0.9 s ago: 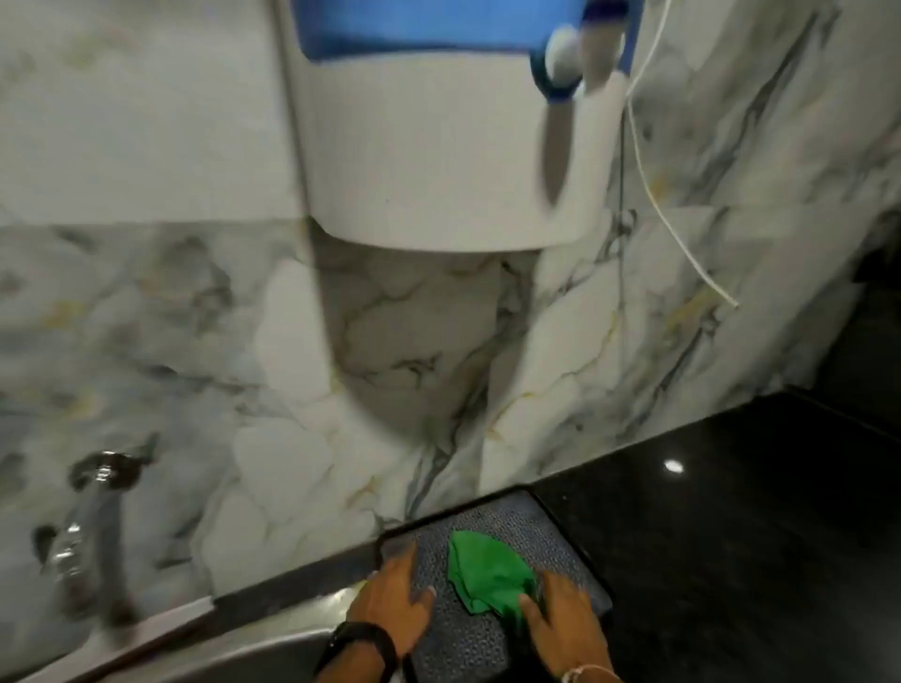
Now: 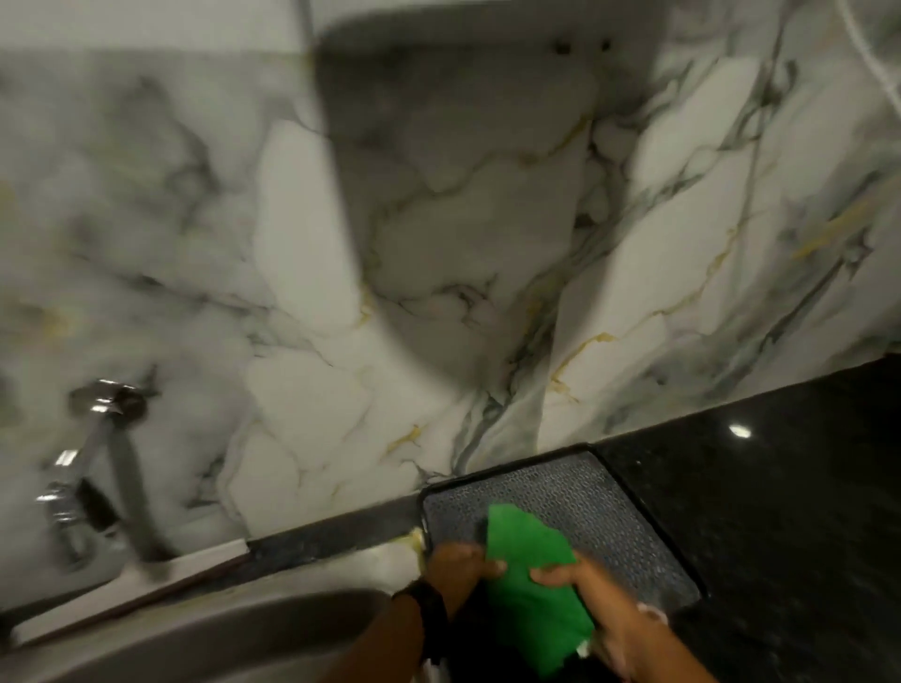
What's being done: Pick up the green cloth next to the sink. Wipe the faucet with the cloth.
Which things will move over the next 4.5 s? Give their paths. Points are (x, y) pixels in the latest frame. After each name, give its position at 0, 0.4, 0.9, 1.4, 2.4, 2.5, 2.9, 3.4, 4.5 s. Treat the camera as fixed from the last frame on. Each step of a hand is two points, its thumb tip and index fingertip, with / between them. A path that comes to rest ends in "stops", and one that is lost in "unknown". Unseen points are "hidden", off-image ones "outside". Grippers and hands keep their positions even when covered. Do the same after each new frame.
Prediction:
green cloth: (535, 589) (276, 524) (42, 422) (62, 479) (70, 433) (23, 405) (67, 427) (40, 546) (56, 516)
left hand: (509, 576)/(495, 575) (18, 389)/(60, 331) outside outside outside outside outside outside outside
right hand: (529, 592)/(518, 573) (268, 546)/(259, 504) (84, 444)/(34, 417) (63, 458)/(20, 471) outside/(25, 436) outside/(31, 399) (6, 470)/(33, 416) (61, 473)/(29, 483) outside/(59, 487)

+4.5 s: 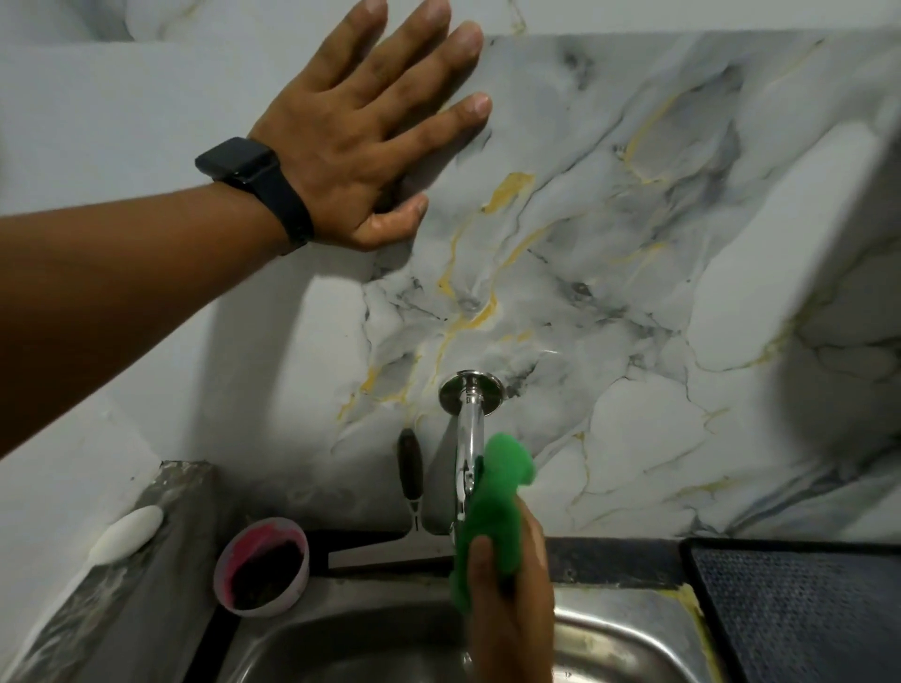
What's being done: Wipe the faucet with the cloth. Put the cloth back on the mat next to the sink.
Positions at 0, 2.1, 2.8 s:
green cloth: (493, 518) outside outside
left hand: (430, 173)/(483, 66) outside (874, 658)/(862, 631)
right hand: (459, 528)/(478, 483) outside outside

